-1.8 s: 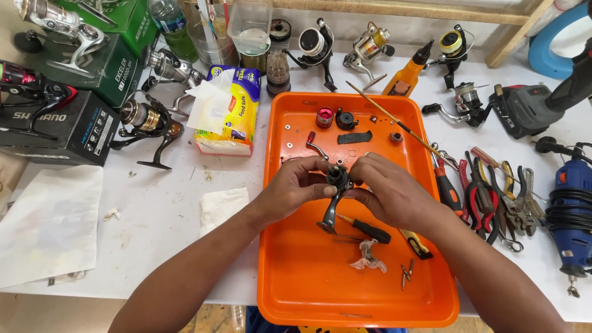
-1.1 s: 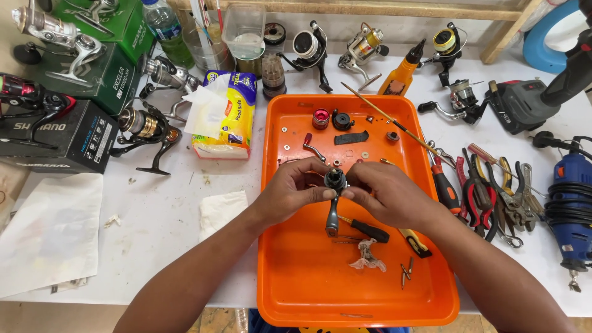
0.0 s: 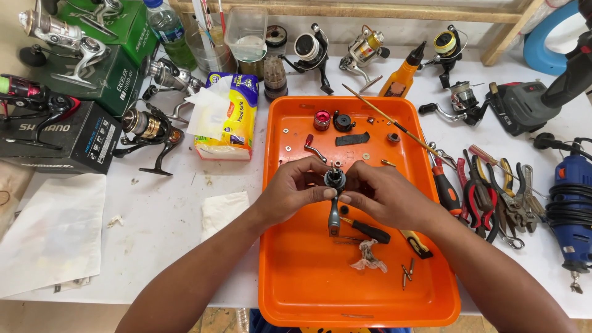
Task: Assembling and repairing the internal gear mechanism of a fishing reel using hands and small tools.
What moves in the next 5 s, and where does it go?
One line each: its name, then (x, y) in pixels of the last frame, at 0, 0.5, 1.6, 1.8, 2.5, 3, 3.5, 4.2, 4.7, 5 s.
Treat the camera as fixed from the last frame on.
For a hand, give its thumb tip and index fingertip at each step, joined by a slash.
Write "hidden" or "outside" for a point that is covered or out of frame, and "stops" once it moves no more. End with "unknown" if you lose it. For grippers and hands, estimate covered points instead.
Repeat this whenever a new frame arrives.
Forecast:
dark fishing reel body: (335, 181) (322, 172) (326, 174) (326, 174) (326, 180) (328, 190) (335, 192) (336, 192) (334, 179) (332, 179)
small black round cap: (344, 210) (344, 210) (353, 234) (353, 234) (350, 199) stops
left hand: (334, 193)/(335, 175) (322, 174)/(331, 163) (325, 176)/(333, 165) (325, 176)/(333, 165) (318, 185)/(336, 162) (321, 197)/(338, 157) (333, 206)/(341, 173) (336, 205)/(335, 176) (336, 190)/(329, 165) (336, 187)/(330, 165)
right hand: (343, 195)/(349, 187) (356, 212)/(349, 198) (354, 239)/(347, 229) (353, 240)/(347, 229) (358, 208)/(360, 196) (355, 203)/(363, 193) (356, 177)/(351, 173) (356, 179)/(352, 175) (347, 193)/(347, 190) (345, 194)/(349, 192)

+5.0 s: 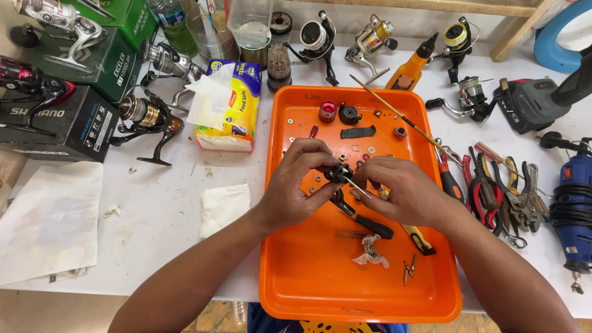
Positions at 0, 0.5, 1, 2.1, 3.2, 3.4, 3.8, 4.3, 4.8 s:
dark fishing reel body: (339, 175) (336, 173) (333, 170) (347, 208) (339, 169) (339, 170) (346, 176) (346, 172) (344, 172)
left hand: (342, 183)/(337, 160) (340, 181)/(339, 156) (339, 179)/(331, 155) (341, 220)/(359, 192) (340, 187)/(331, 159) (339, 188)/(330, 163) (340, 188)/(338, 169) (342, 188)/(334, 167) (343, 188)/(334, 164)
right hand: (352, 190)/(356, 189) (350, 210)/(363, 196) (341, 208)/(356, 197) (361, 185)/(355, 171) (354, 189)/(352, 183) (353, 188)/(355, 182) (355, 186)/(357, 182) (357, 185)/(358, 180) (358, 182)/(361, 177)

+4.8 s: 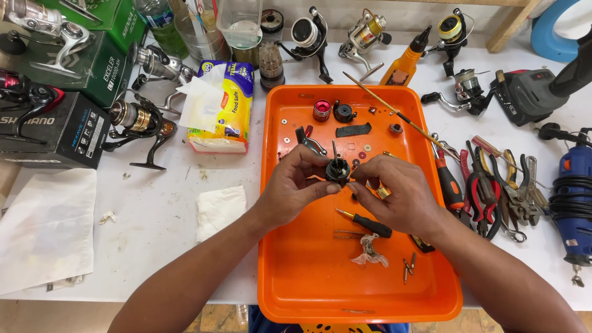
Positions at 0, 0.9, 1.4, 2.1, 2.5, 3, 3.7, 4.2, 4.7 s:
dark fishing reel body: (338, 171) (338, 175) (338, 177) (338, 173) (339, 174) (326, 162) (320, 157) (318, 154) (313, 150)
orange oil bottle with black nozzle: (404, 65) (404, 65) (404, 65) (404, 65) (404, 65) (404, 65) (404, 62) (434, 37) (403, 141)
left hand: (337, 188)/(327, 163) (336, 191)/(330, 167) (334, 188)/(329, 166) (335, 185)/(328, 165) (336, 183)/(332, 165) (330, 177)/(319, 153) (327, 175)/(320, 144) (327, 170)/(320, 142) (319, 164)/(314, 141)
right hand: (352, 181)/(355, 176) (348, 186)/(351, 185) (350, 183)/(352, 183) (347, 188)/(352, 183) (357, 185)/(351, 185) (402, 140)/(405, 124) (400, 81)/(417, 59) (421, 52)/(445, 36) (396, 161)/(397, 128)

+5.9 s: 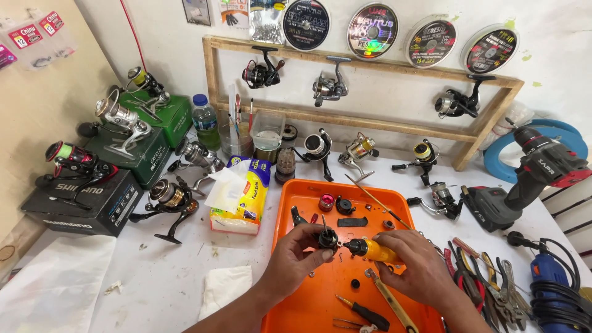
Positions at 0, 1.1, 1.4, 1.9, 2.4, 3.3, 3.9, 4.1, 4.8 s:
right hand: (377, 262)/(375, 239) (379, 259)/(382, 236) (380, 259)/(382, 236) (377, 260)/(378, 235) (385, 250)/(382, 234) (391, 244)/(386, 233) (392, 244)/(387, 233) (392, 243)/(388, 235) (397, 242)/(390, 235)

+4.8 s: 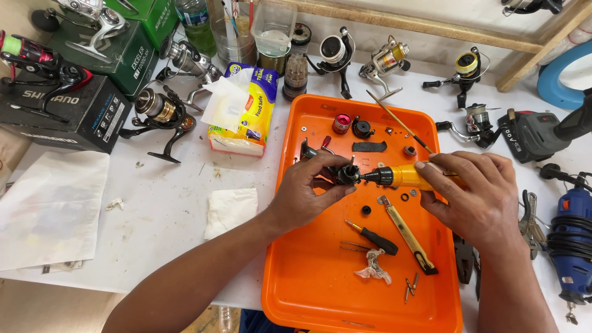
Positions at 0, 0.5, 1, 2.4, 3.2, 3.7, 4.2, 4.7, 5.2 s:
orange oil bottle with black nozzle: (406, 177) (406, 177) (413, 176) (408, 178) (407, 178) (441, 166) (487, 107) (437, 75) (429, 89)
right hand: (425, 174)/(419, 167) (426, 175)/(420, 167) (426, 177)/(425, 164) (427, 175)/(419, 165) (425, 174)/(421, 166) (439, 175)/(452, 153) (475, 112)/(498, 102) (433, 84)/(453, 68) (423, 101)/(445, 83)

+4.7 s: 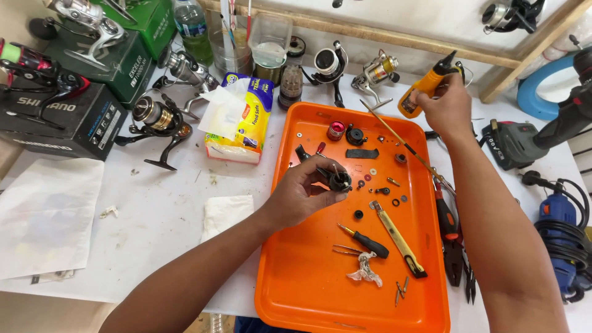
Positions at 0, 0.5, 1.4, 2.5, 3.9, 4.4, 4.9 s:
dark fishing reel body: (339, 181) (342, 187) (354, 199) (356, 199) (355, 198) (352, 196) (346, 188)
orange oil bottle with black nozzle: (426, 87) (418, 101) stops
left hand: (344, 195)/(341, 170) (346, 202)/(344, 176) (353, 215)/(354, 185) (354, 214)/(352, 187) (353, 212)/(352, 187) (353, 210)/(350, 186) (346, 204)/(345, 180)
right hand: (422, 95)/(440, 80) (413, 111)/(433, 95) (367, 208)/(368, 203) (364, 211)/(368, 207) (367, 207)/(368, 208) (368, 210)/(368, 207) (372, 200)/(372, 198)

